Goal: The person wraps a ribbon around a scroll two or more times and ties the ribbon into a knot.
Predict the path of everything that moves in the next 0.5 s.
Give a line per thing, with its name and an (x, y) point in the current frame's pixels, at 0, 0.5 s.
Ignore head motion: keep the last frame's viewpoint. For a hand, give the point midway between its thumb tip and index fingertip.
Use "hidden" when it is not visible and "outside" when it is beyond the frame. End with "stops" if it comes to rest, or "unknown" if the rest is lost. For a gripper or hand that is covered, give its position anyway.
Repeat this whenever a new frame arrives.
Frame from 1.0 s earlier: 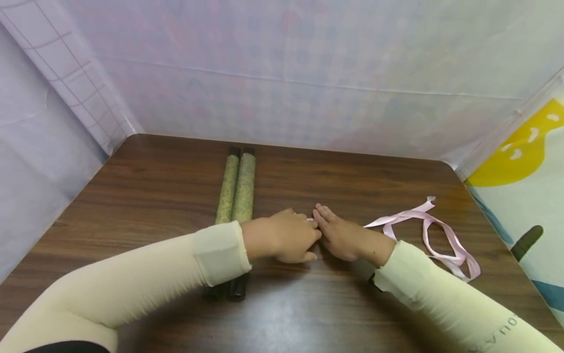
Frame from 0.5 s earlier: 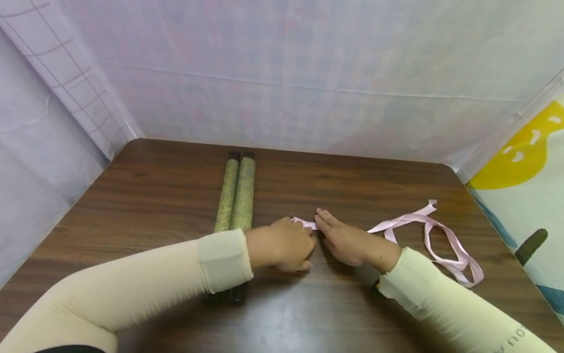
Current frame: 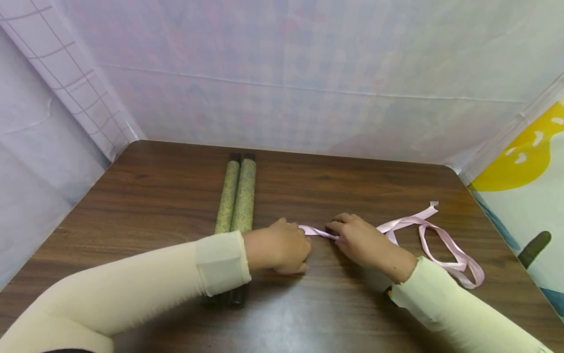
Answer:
pink ribbon: (421, 223) (366, 232)
left hand: (303, 256) (292, 262)
right hand: (330, 231) (372, 231)

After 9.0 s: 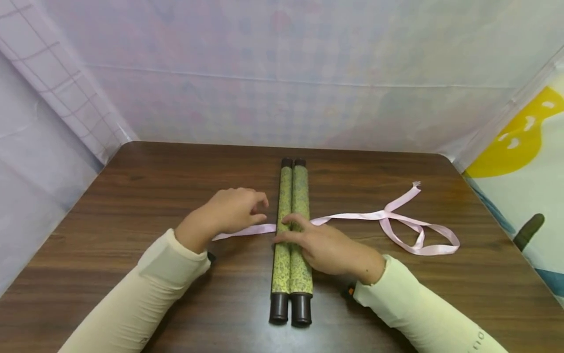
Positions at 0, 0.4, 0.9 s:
left hand: (265, 213) (271, 227) (270, 226)

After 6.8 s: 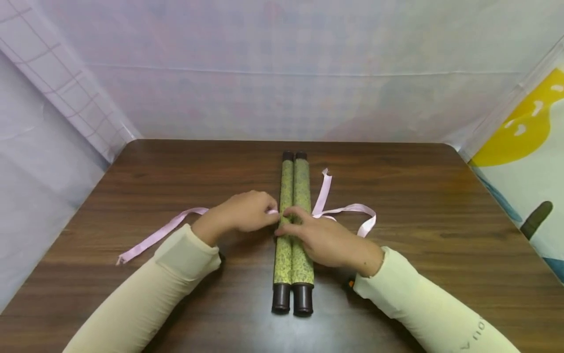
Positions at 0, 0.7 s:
pink ribbon: (274, 212) (317, 213)

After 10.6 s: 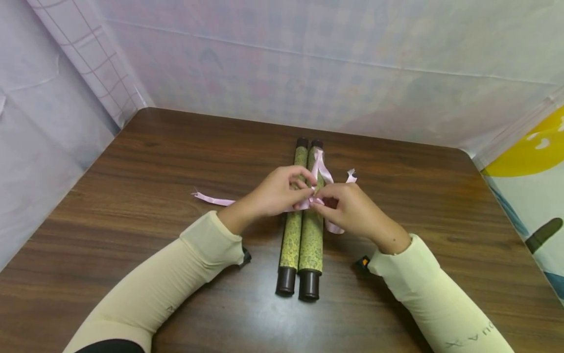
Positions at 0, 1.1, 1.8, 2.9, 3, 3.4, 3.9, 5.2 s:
left hand: (312, 188) (310, 196) (312, 204) (306, 218) (306, 217) (304, 214) (301, 215) (297, 193)

